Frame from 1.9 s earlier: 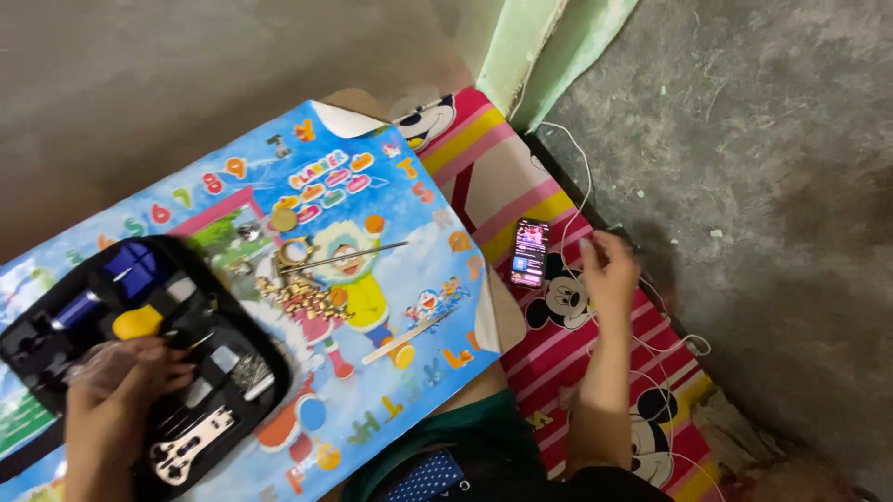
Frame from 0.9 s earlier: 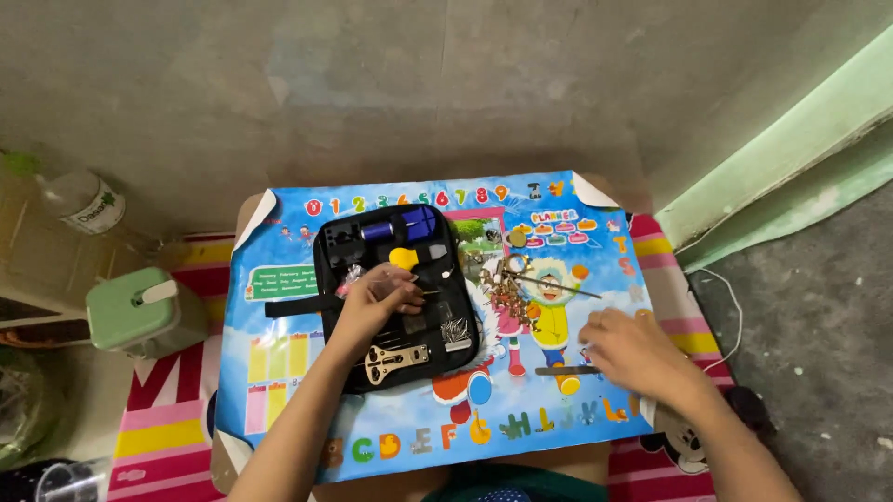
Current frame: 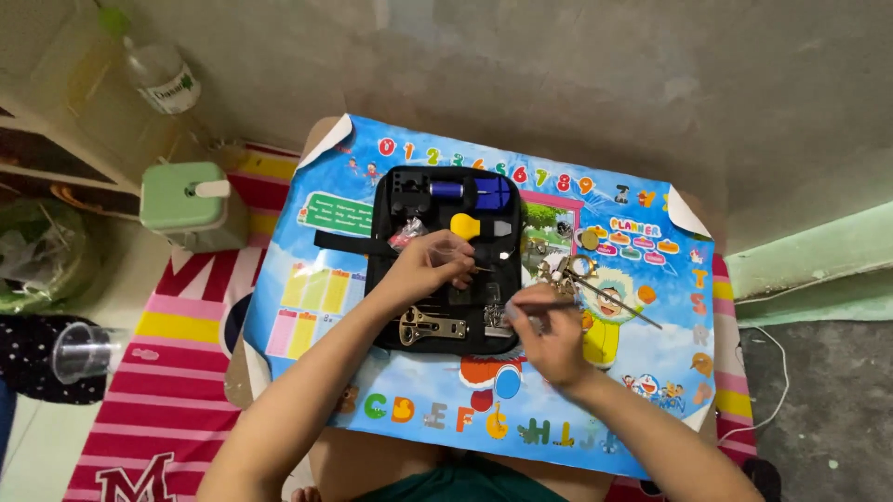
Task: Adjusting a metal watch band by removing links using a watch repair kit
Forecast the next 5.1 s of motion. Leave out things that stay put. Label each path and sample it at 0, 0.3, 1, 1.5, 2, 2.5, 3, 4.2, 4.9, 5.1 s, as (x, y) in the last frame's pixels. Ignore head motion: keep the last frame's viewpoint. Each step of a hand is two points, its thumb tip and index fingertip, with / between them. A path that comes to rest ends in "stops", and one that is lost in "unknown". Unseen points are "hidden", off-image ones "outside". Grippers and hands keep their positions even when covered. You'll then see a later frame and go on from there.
metal tweezers: (540, 307) (547, 308) (545, 307) (551, 304) (550, 304) (567, 290) (553, 305) (547, 310) (558, 303) (553, 306)
small clear plastic container: (442, 259) (445, 262) (448, 266) (449, 268) (467, 296) (449, 270) (447, 270) (448, 269) (452, 274) (463, 282)
left hand: (471, 264)/(473, 251) (469, 268)/(472, 257) (470, 270)/(473, 260) (471, 274)/(475, 264) (475, 293)/(482, 281) (470, 275)/(474, 267) (471, 272)/(472, 264) (471, 270)/(475, 264) (469, 275)/(472, 268) (472, 281)/(474, 271)
right hand: (508, 309)/(508, 307) (514, 304)/(517, 305) (514, 301)/(514, 301) (520, 302)/(518, 303) (540, 300)/(542, 302) (546, 283)/(548, 285) (520, 299)/(522, 300) (519, 303)/(517, 305) (528, 300)/(528, 302) (542, 303)/(544, 304)

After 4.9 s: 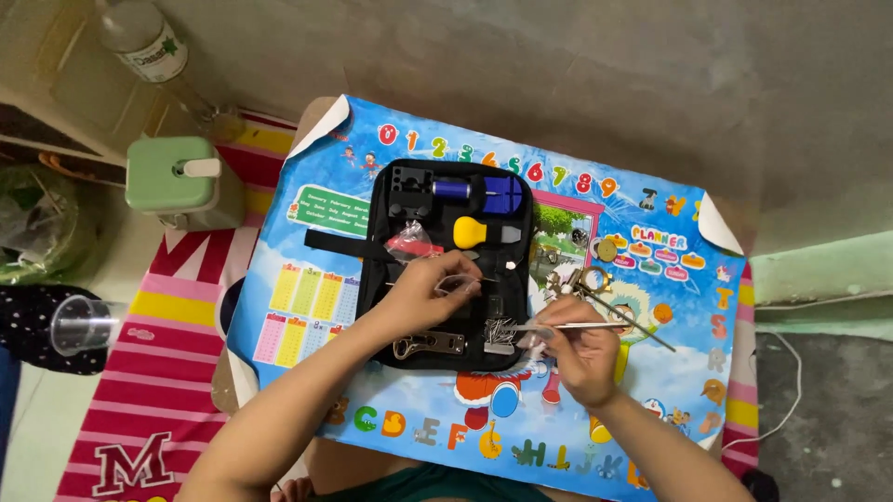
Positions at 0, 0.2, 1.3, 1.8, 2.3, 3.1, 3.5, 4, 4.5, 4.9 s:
metal tweezers: (569, 326) (562, 333) (564, 326) (556, 324) (555, 323) (559, 324) (570, 326) (554, 331) (562, 349) (570, 338)
small clear plastic container: (455, 286) (466, 296) (456, 280) (454, 280) (455, 281) (456, 282) (456, 282) (455, 283) (449, 279) (457, 260)
left hand: (473, 289)/(477, 281) (476, 296)/(479, 284) (477, 291)/(480, 282) (478, 289)/(481, 279) (477, 288)/(479, 280) (476, 289)/(480, 280) (475, 290)/(479, 282) (471, 290)/(477, 281) (479, 294)/(484, 278) (475, 257)/(487, 250)
right hand: (536, 326)/(537, 328) (552, 332)/(554, 334) (536, 322)/(537, 322) (526, 325)/(525, 324) (524, 326)/(523, 326) (527, 325)/(526, 327) (544, 322)/(544, 327) (512, 327)/(515, 324) (526, 343)/(525, 334) (537, 329)/(538, 329)

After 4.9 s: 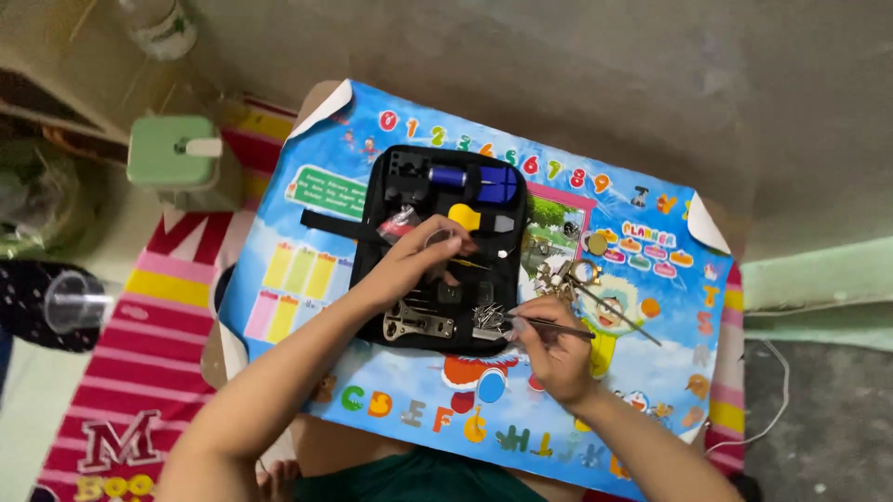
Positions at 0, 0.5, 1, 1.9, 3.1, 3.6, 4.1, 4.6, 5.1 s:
metal tweezers: (551, 326) (544, 321) (537, 317) (547, 339) (555, 307) (556, 301) (567, 306) (561, 324) (565, 298)
small clear plastic container: (444, 245) (443, 251) (443, 263) (469, 309) (455, 276) (456, 278) (456, 283) (463, 291) (448, 275)
left hand: (462, 243)/(475, 238) (474, 278)/(466, 251) (475, 285)/(471, 251) (483, 320)/(472, 308) (475, 284)/(471, 271) (474, 288)/(473, 274) (472, 290)/(473, 278) (483, 305)/(485, 301) (477, 293)/(481, 283)
right hand: (519, 317)/(521, 316) (509, 312)/(511, 314) (505, 308)/(506, 311) (533, 341)/(531, 334) (529, 301)/(529, 302) (528, 296)/(528, 298) (541, 298)/(541, 301) (543, 313)/(545, 319) (545, 295)/(548, 299)

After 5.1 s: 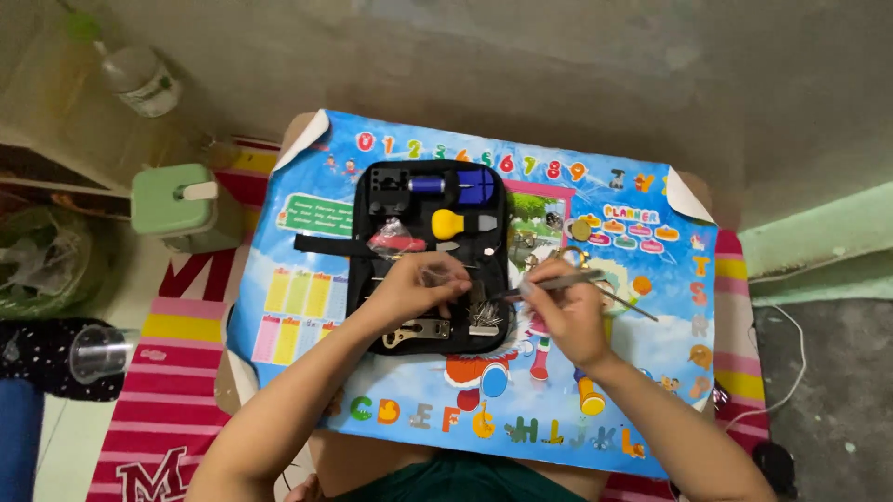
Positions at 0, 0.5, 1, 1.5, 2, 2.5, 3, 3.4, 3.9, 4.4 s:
metal tweezers: (548, 284) (530, 288) (533, 281) (523, 299) (535, 292) (549, 288) (520, 299) (547, 281) (535, 283) (538, 280)
small clear plastic container: (437, 278) (438, 276) (437, 276) (441, 281) (441, 282) (445, 286) (454, 296) (440, 272) stops
right hand: (529, 284)/(533, 287) (507, 289)/(510, 288) (509, 285)/(508, 287) (498, 297)/(499, 301) (512, 290)/(510, 296) (521, 286)/(524, 291) (500, 298)/(505, 298) (526, 278)/(528, 280) (505, 289)/(505, 284) (511, 286)/(509, 289)

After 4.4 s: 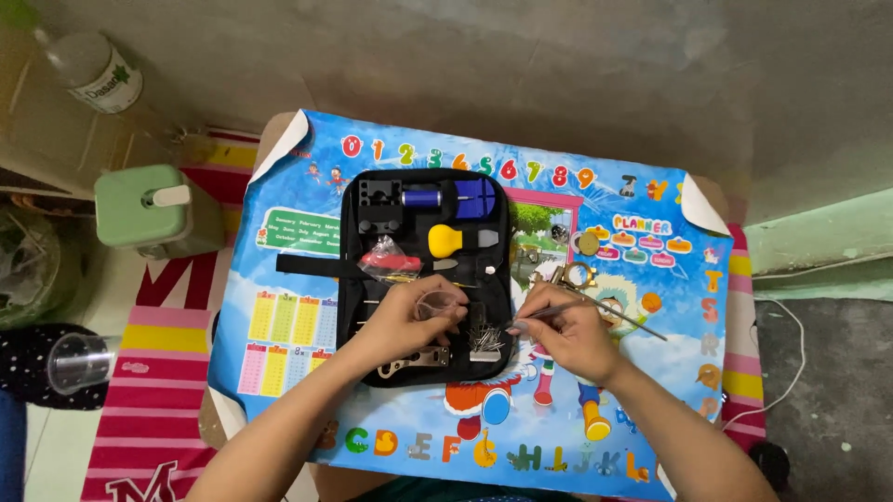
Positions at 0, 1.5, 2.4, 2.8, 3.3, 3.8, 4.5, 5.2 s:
metal tweezers: (544, 312) (541, 322) (544, 331) (557, 313) (544, 322) (540, 320) (536, 328) (570, 350)
small clear plastic container: (437, 307) (440, 304) (457, 329) (437, 308) (430, 292) (428, 297) (453, 326) (412, 289)
left hand: (461, 312)/(468, 306) (463, 312)/(469, 306) (469, 331)/(475, 322) (460, 318)/(470, 307) (460, 309)/(461, 288) (456, 316)/(459, 298) (471, 349)/(476, 331) (447, 304)/(446, 279)
right hand: (515, 318)/(513, 322) (512, 322)/(511, 324) (517, 331)/(522, 334) (534, 312)/(540, 313) (508, 325)/(511, 325) (509, 325)/(510, 329) (510, 329)/(516, 326) (532, 322)/(540, 321)

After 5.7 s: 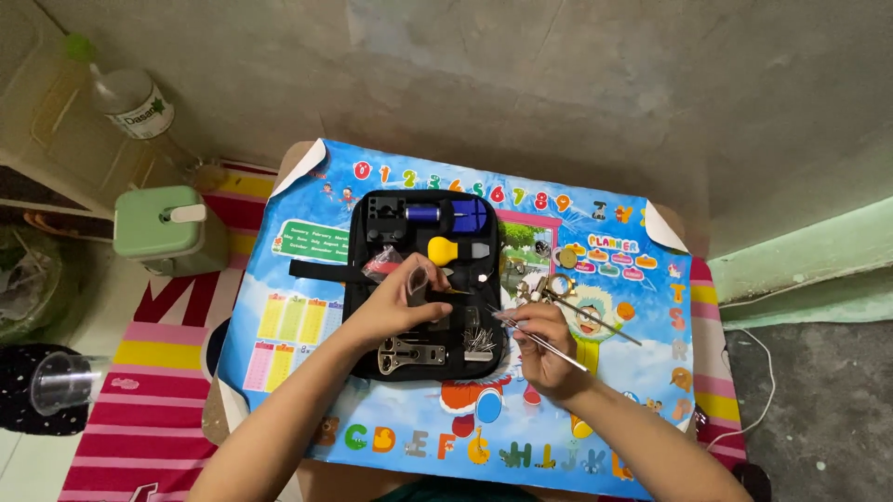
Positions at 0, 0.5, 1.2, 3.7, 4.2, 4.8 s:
metal tweezers: (546, 346) (525, 338) (521, 339) hidden hidden hidden
left hand: (448, 308)/(437, 281) (447, 311)/(443, 270) (450, 306)/(451, 275) (456, 303)/(456, 283) (450, 302)/(449, 283) (449, 299)/(449, 280)
right hand: (517, 334)/(519, 332) (507, 333)/(508, 332) (496, 331)/(498, 338) outside outside outside

